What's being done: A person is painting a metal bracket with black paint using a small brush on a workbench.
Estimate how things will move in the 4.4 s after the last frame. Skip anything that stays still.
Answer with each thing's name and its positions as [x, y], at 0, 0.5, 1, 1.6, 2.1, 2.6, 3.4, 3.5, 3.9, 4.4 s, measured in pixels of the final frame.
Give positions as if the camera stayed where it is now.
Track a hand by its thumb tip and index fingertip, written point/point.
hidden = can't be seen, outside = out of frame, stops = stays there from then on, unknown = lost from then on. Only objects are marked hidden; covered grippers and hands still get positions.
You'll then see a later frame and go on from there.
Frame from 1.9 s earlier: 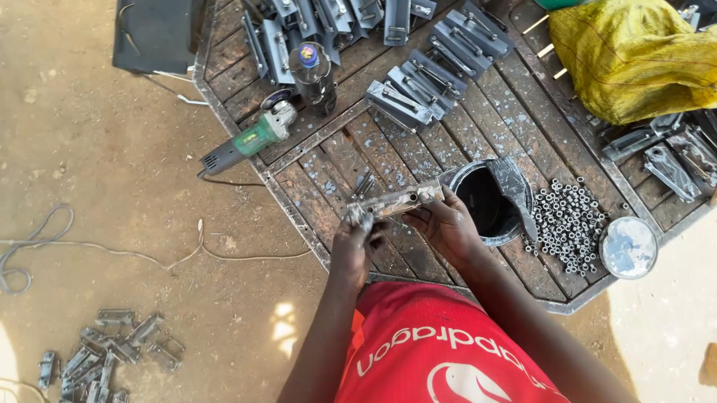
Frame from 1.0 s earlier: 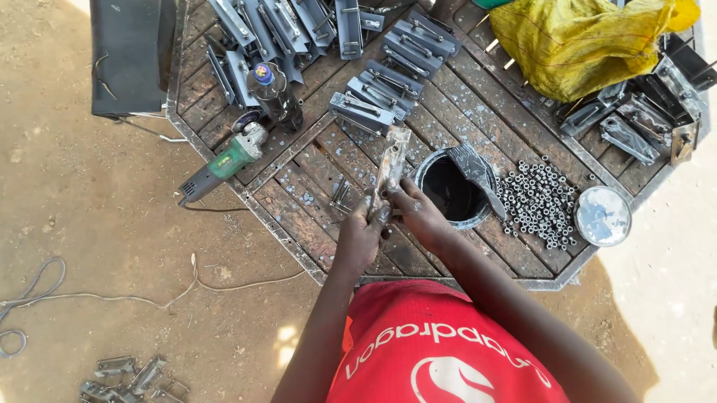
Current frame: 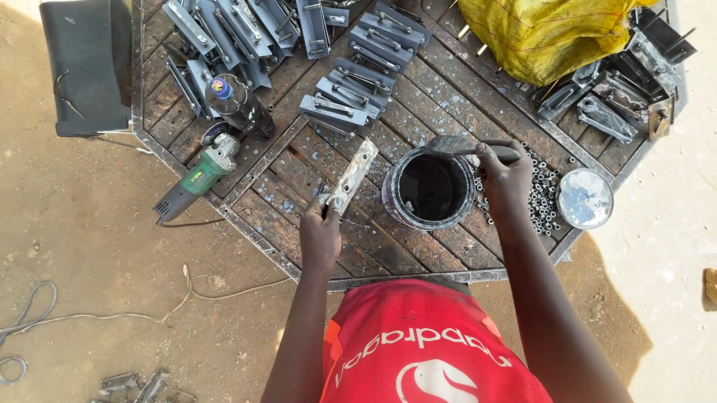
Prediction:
metal angle bracket with holes: [351, 179] [354, 176] [373, 183] [400, 187] [401, 196] [415, 196] stops
paint-covered brush: [470, 149] [429, 185] [482, 173] [440, 175] [481, 169] [500, 172] [520, 170] [499, 169] [504, 163] [519, 156]
left hand: [335, 204]/[333, 199] [336, 197]/[340, 199] [343, 201]/[350, 205] [367, 198]/[378, 212] [363, 206]/[372, 222] [376, 204]/[386, 214] [379, 197]/[390, 204] [382, 197]/[392, 204] [374, 199]/[382, 196] [383, 202]/[388, 212]
right hand: [479, 144]/[485, 143] [420, 194]/[419, 181] [514, 161]/[493, 172] [467, 156]/[448, 162] [513, 152]/[492, 161] [527, 152]/[510, 163] [549, 155]/[534, 165] [527, 157]/[512, 166] [535, 150]/[521, 158] [539, 152]/[529, 152]

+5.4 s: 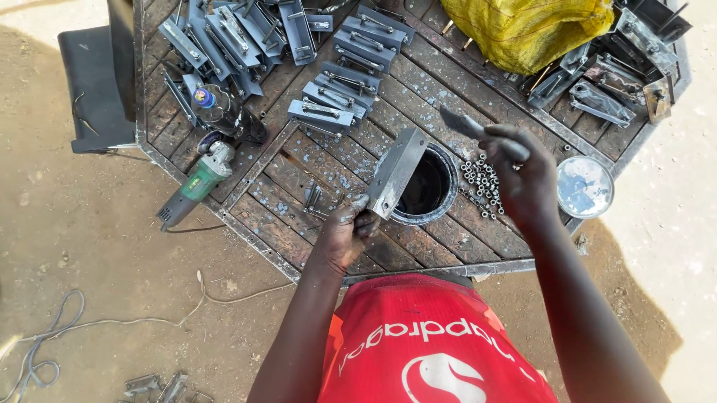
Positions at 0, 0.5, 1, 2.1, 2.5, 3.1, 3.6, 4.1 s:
metal angle bracket with holes: [397, 174] [382, 159] [392, 162] [385, 158] [399, 167] [408, 181] [406, 185] [397, 196]
paint-covered brush: [483, 133] [434, 191] [444, 190] [422, 232] [450, 180] [493, 158] [535, 128] [451, 181]
left hand: [368, 197]/[370, 206] [360, 192]/[354, 198] [362, 191]/[365, 192] [360, 188]/[362, 189] [365, 194]/[368, 193] [382, 203]/[379, 201] [377, 206]/[372, 215] [387, 202]/[374, 203]
right hand: [487, 146]/[484, 131] [442, 213]/[435, 194] [462, 191]/[444, 182] [429, 250]/[420, 237] [475, 183]/[462, 189] [528, 145]/[500, 146] [556, 118]/[544, 124] [401, 203]/[398, 192]

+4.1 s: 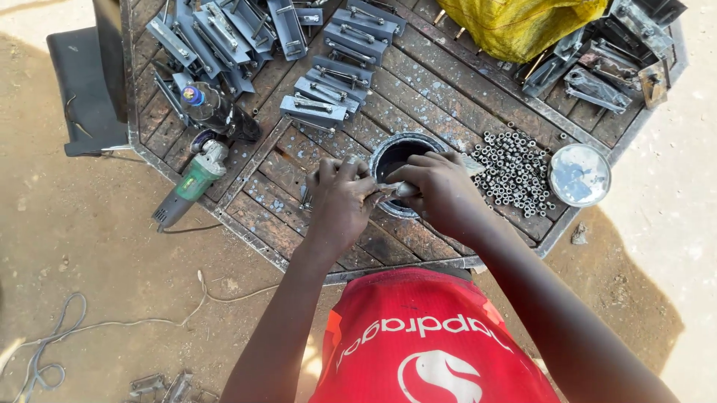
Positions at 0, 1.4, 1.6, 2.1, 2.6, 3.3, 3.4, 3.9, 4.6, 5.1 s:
metal angle bracket with holes: [392, 190] [380, 163] [394, 170] [382, 162] [383, 168] [382, 171] [382, 169] [392, 172] [395, 171] [401, 173]
paint-covered brush: [445, 174] [489, 161] [436, 155] [467, 141] [430, 150] [455, 152] [456, 158] [472, 158] [491, 160] [418, 200]
left hand: [382, 197]/[368, 198] [347, 189]/[364, 200] [363, 191]/[376, 197] [349, 195]/[362, 202] [347, 193]/[355, 203] [352, 197]/[357, 197] [348, 197]/[354, 196] [349, 198]/[365, 201] [353, 200]/[369, 205] [362, 199]/[378, 201]
right hand: [396, 197]/[392, 186] [531, 129]/[492, 142] [457, 159]/[452, 148] [466, 148]/[469, 137] [438, 152]/[432, 147] [463, 148]/[457, 144] [472, 143]/[460, 157] [474, 150]/[473, 152] [519, 141]/[498, 149] [420, 196]/[415, 202]

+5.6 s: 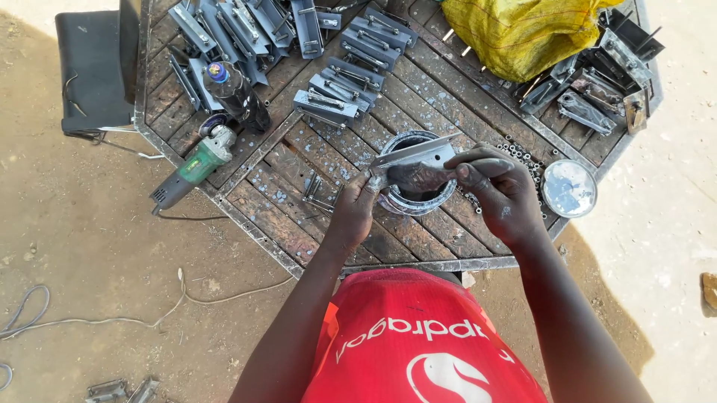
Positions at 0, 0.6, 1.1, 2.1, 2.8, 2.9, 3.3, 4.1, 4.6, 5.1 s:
metal angle bracket with holes: [413, 158] [407, 169] [413, 173] [411, 168] [397, 159] [402, 159] [445, 154] [443, 149] [456, 180] [450, 181]
paint-covered brush: [447, 174] [516, 146] [422, 163] [421, 164] [518, 118] [525, 111] [487, 137] [554, 102] [517, 128] [534, 126]
left hand: [373, 180]/[386, 178] [364, 186]/[375, 191] [376, 184]/[388, 193] [372, 183]/[381, 190] [364, 189]/[374, 193] [372, 190]/[377, 198] [416, 184]/[427, 198] [419, 186]/[417, 198] [415, 206]/[413, 191] [399, 205]/[404, 189]
right hand: [459, 167]/[453, 181] [530, 141]/[515, 142] [432, 168]/[421, 158] [432, 169]/[424, 163] [534, 117]/[528, 113] [554, 105]/[538, 105] [504, 115]/[494, 129] [571, 90]/[565, 98] [542, 100]/[534, 113] [550, 106]/[542, 121]

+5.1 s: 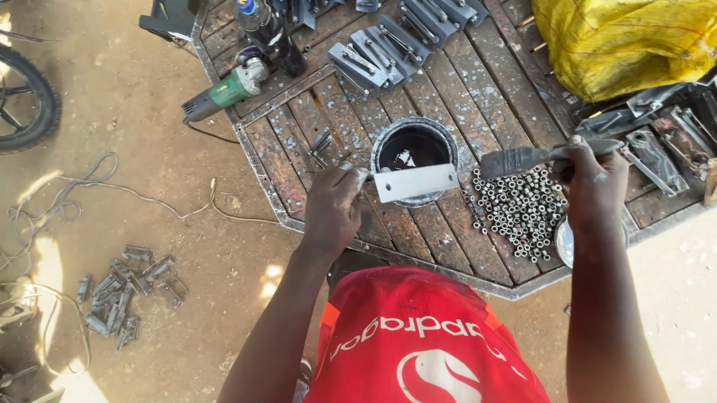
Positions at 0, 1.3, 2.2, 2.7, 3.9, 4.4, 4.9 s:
metal angle bracket with holes: [416, 182] [368, 148] [360, 156] [363, 163] [322, 225] [297, 219] [256, 189]
paint-covered brush: [548, 156] [444, 125] [431, 160] stops
left hand: [355, 189]/[364, 174] [366, 201]/[363, 208] [340, 191]/[352, 198] [346, 193]/[357, 196] [318, 235]/[313, 234] [271, 231]/[277, 233] [227, 198]/[237, 207]
right hand: [573, 139]/[558, 152] [466, 110]/[457, 114] [423, 209]/[428, 181] [363, 188]/[363, 182] [327, 232]/[328, 227] [322, 178]/[320, 171] [337, 169]/[343, 166]

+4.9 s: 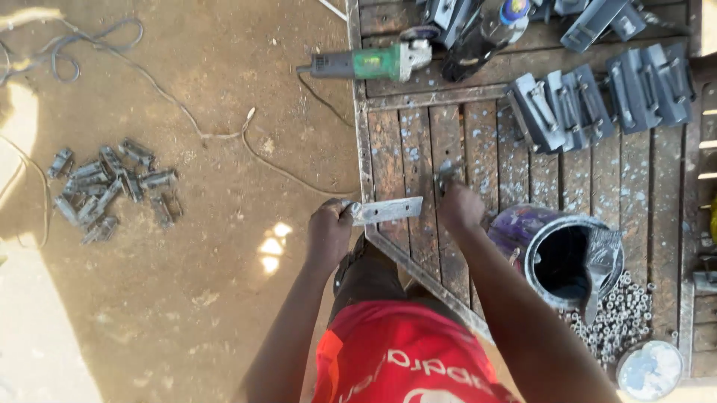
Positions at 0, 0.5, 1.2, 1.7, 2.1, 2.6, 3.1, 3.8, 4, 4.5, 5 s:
metal angle bracket with holes: [384, 210] [421, 203] [426, 229] [475, 232] [498, 241] [507, 255] [529, 262] [541, 269] [541, 258] [536, 280] [526, 284]
small metal clamp with two bolts: [446, 179] [478, 209] [515, 214] [551, 260] [555, 263] [556, 283] [576, 276] [579, 294] [576, 297] [570, 307] [570, 314]
left hand: [349, 207]/[353, 219] [388, 202]/[386, 198] [392, 240]/[393, 236] [437, 226]/[438, 225] [462, 224]/[457, 235] [476, 233]/[471, 245] [503, 245]/[491, 254] [514, 257]/[506, 262] [506, 251]/[501, 255] [501, 267]/[497, 275] [484, 269]/[484, 270]
right hand: [445, 201]/[452, 199] [486, 210]/[484, 206] [516, 230]/[513, 222] [584, 272]/[568, 251] [590, 274]/[571, 251] [585, 299]/[565, 278] [579, 291]/[595, 292] [572, 300]/[594, 306] [593, 311]/[598, 288] [595, 312]/[606, 300] [580, 317]/[608, 270]

